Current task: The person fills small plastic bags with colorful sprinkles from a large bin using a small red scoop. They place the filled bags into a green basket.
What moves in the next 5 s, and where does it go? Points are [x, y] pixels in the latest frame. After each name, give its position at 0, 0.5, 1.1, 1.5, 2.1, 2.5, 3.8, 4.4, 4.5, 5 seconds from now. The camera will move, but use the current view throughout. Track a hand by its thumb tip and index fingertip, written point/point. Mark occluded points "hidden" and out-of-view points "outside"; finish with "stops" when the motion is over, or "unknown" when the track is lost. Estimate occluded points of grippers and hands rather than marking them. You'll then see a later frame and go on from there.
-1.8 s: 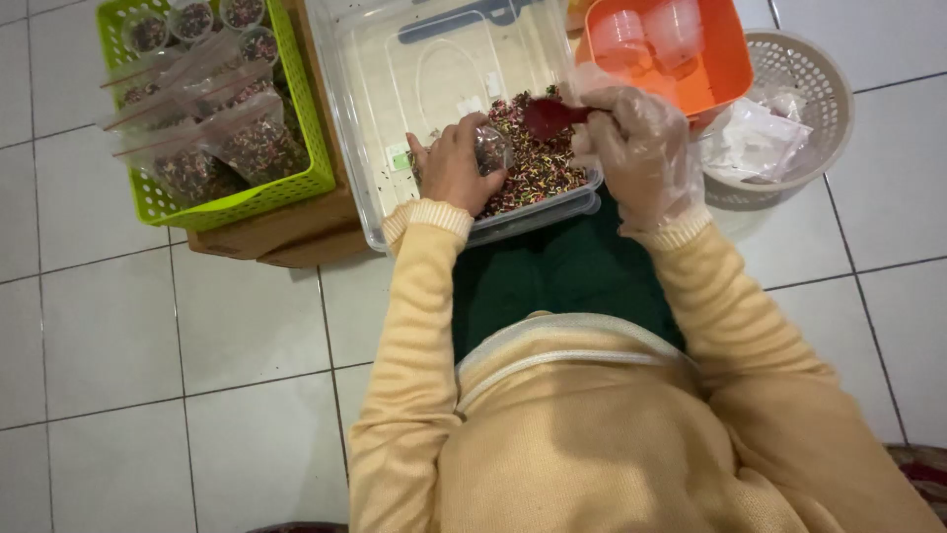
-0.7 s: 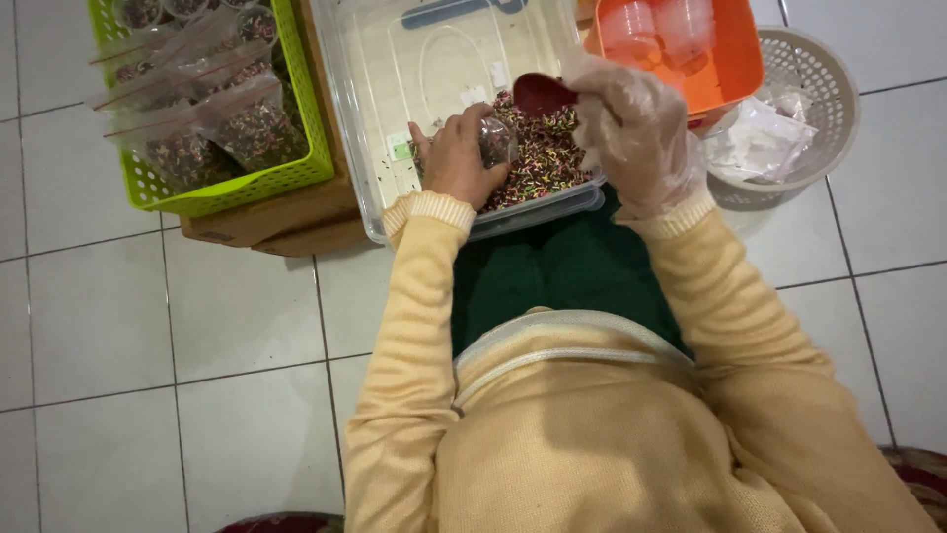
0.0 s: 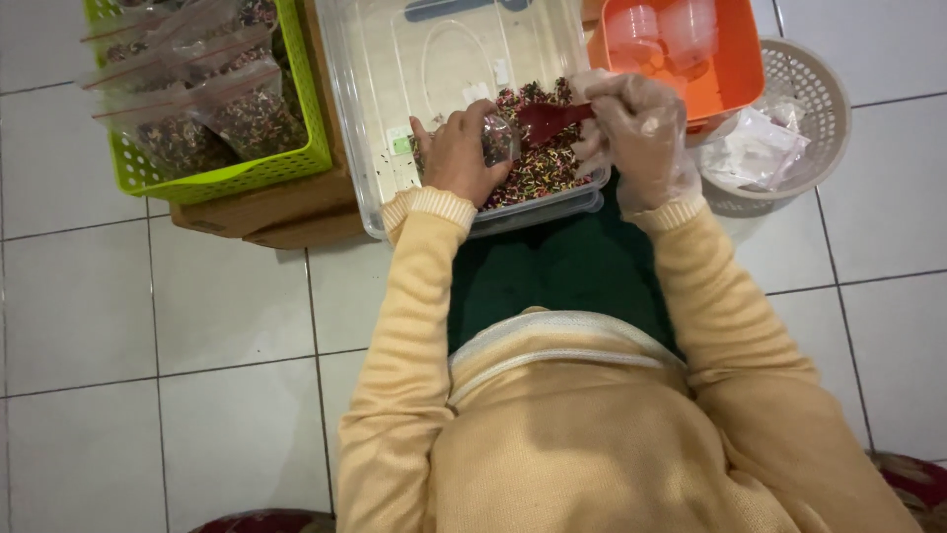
small red scoop: [553, 118] [547, 105] [556, 107] [554, 105] [557, 115] [545, 104] [538, 120] [548, 95] [548, 108] [537, 107]
left hand: [511, 165]/[491, 111] [510, 168]/[492, 110] [514, 167]/[492, 111] [509, 162]/[492, 113] [507, 162]/[488, 113] [506, 162]/[488, 113] [513, 154]/[487, 105] [520, 135]/[491, 100] [512, 150]/[496, 98] [507, 163]/[487, 111]
right hand: [599, 93]/[587, 102] [601, 89]/[585, 107] [624, 88]/[606, 100] [614, 88]/[593, 102] [619, 92]/[602, 97] [589, 93]/[581, 89] [585, 108]/[560, 102] [606, 83]/[587, 83] [593, 108]/[564, 89] [581, 94]/[569, 94]

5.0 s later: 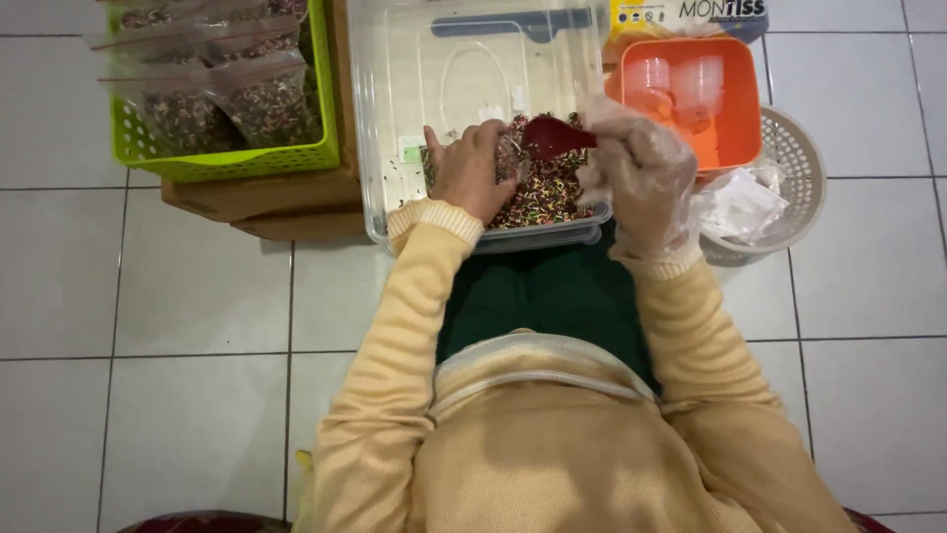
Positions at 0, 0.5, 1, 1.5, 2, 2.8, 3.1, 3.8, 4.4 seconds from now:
small red scoop: [561, 138] [560, 152] [555, 134] [558, 152] [553, 135] [567, 129] [570, 135] [565, 123] [571, 121]
right hand: [605, 132]/[593, 130] [580, 145]/[568, 138] [586, 141]/[579, 134] [594, 138]/[580, 136] [589, 126]/[588, 142] [630, 115]/[609, 132] [629, 123]/[610, 136] [599, 113]/[595, 102] [609, 120]/[608, 118]

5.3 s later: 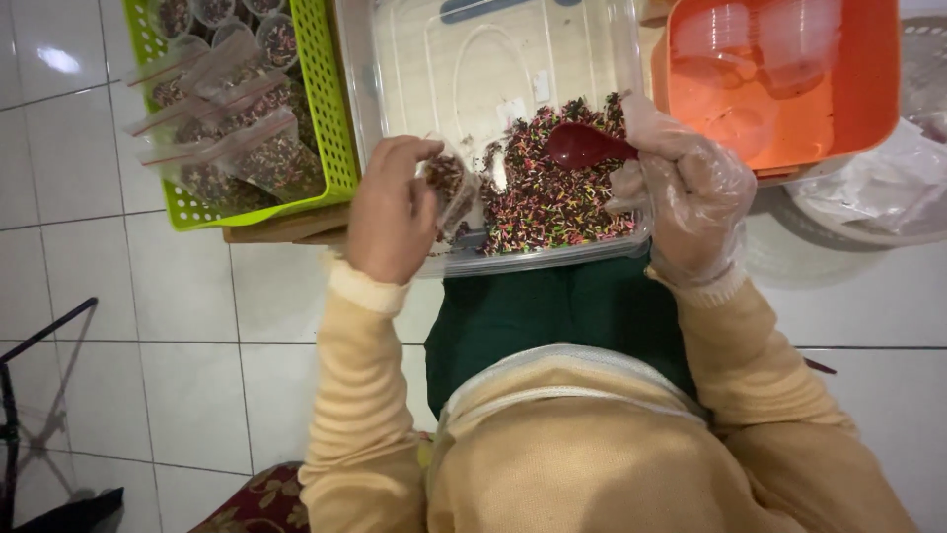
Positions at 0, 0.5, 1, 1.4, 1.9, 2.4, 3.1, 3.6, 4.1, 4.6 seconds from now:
small red scoop: [590, 145] [588, 146] [571, 100] [549, 152] [570, 161] [584, 160] [564, 165] [554, 156] [559, 164] [576, 155]
small clear plastic bag of sprinkles: [445, 190] [432, 192] [492, 185] stops
left hand: [418, 185]/[439, 149] [411, 189]/[434, 147] [515, 196]/[511, 154] [528, 237]/[508, 133] [520, 219]/[511, 132] [521, 218]/[520, 147] [523, 213]/[514, 149] [517, 215]/[513, 148] [522, 212]/[512, 147] [524, 210]/[511, 145]
right hand: [627, 146]/[619, 141] [628, 142]/[622, 136] [618, 96]/[607, 101] [583, 157]/[587, 147] [601, 180]/[592, 170] [643, 155]/[631, 146] [612, 165]/[596, 154] [594, 172]/[579, 163] [594, 156]/[580, 148] [619, 175]/[597, 157]

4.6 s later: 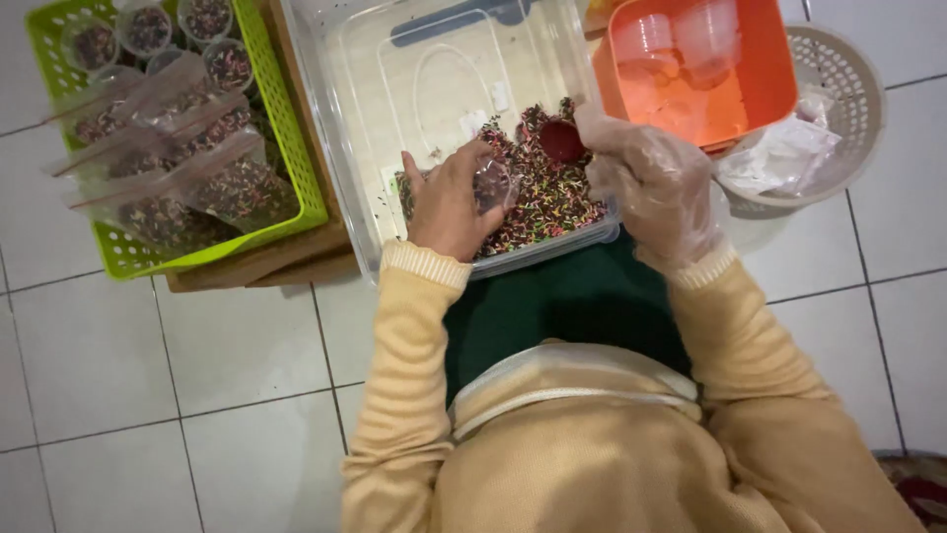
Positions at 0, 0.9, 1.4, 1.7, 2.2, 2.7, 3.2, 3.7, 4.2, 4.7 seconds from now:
small red scoop: [567, 142] [556, 135] [556, 150] [559, 148] [557, 157] [555, 158] [537, 162] [547, 162] [531, 166] [554, 162]
right hand: [609, 157]/[588, 141] [576, 142]/[594, 157] [598, 130]/[590, 129] [596, 143]/[598, 142] [620, 133]/[602, 134] [594, 152]/[583, 142] [574, 148]/[569, 146] [583, 157]/[568, 138] [579, 164]/[574, 161] [604, 134]/[592, 156]

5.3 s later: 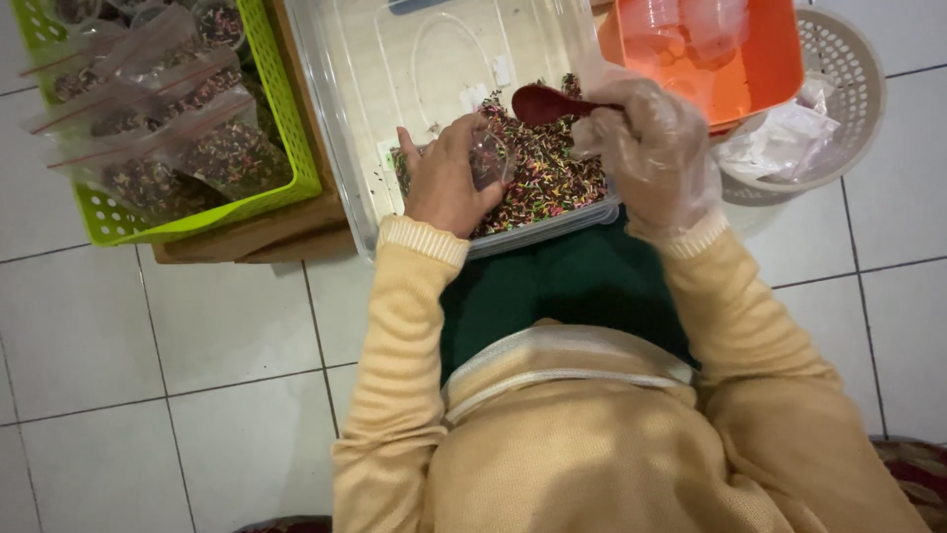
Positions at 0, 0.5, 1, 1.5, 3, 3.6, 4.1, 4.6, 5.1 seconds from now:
small red scoop: [556, 105] [560, 120] [560, 122] [569, 148] [596, 177] [569, 157] [565, 147] [556, 141] [553, 142]
right hand: [611, 96]/[597, 106] [621, 101]/[603, 101] [620, 113]/[616, 127] [641, 131]/[628, 128] [640, 152]/[619, 166] [624, 144]/[604, 158] [625, 122]/[609, 135] [618, 124]/[601, 138] [623, 121]/[604, 127]

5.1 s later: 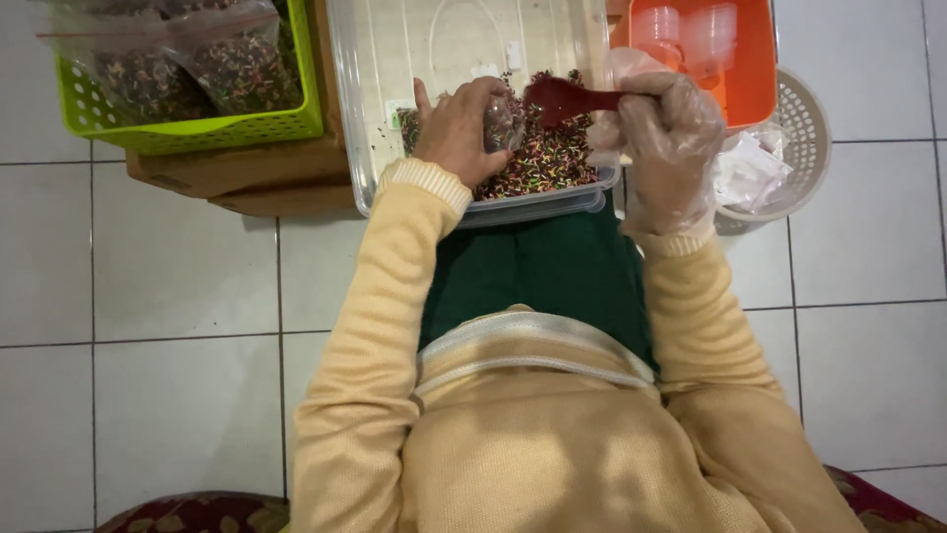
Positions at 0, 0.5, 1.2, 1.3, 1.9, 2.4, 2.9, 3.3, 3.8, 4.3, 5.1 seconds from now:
small red scoop: [571, 99] [560, 106] [548, 102] [561, 100] [563, 107] [578, 98] [574, 107] [566, 105] [565, 109] [561, 129] [570, 84]
left hand: [512, 159]/[503, 97] [514, 157]/[503, 98] [511, 161]/[501, 95] [512, 161]/[500, 98] [510, 162]/[500, 99] [509, 158]/[500, 96] [506, 162]/[500, 97] [507, 162]/[500, 97] [506, 163]/[501, 99] [505, 163]/[499, 99] [501, 131]/[488, 87]
right hand: [638, 87]/[621, 89] [608, 103]/[594, 108] [612, 98]/[595, 107] [625, 96]/[608, 108] [625, 96]/[614, 97] [612, 108]/[604, 98] [606, 102]/[602, 89] [596, 112]/[591, 102] [610, 102]/[605, 87] [596, 125]/[593, 118] [608, 77]/[626, 86]

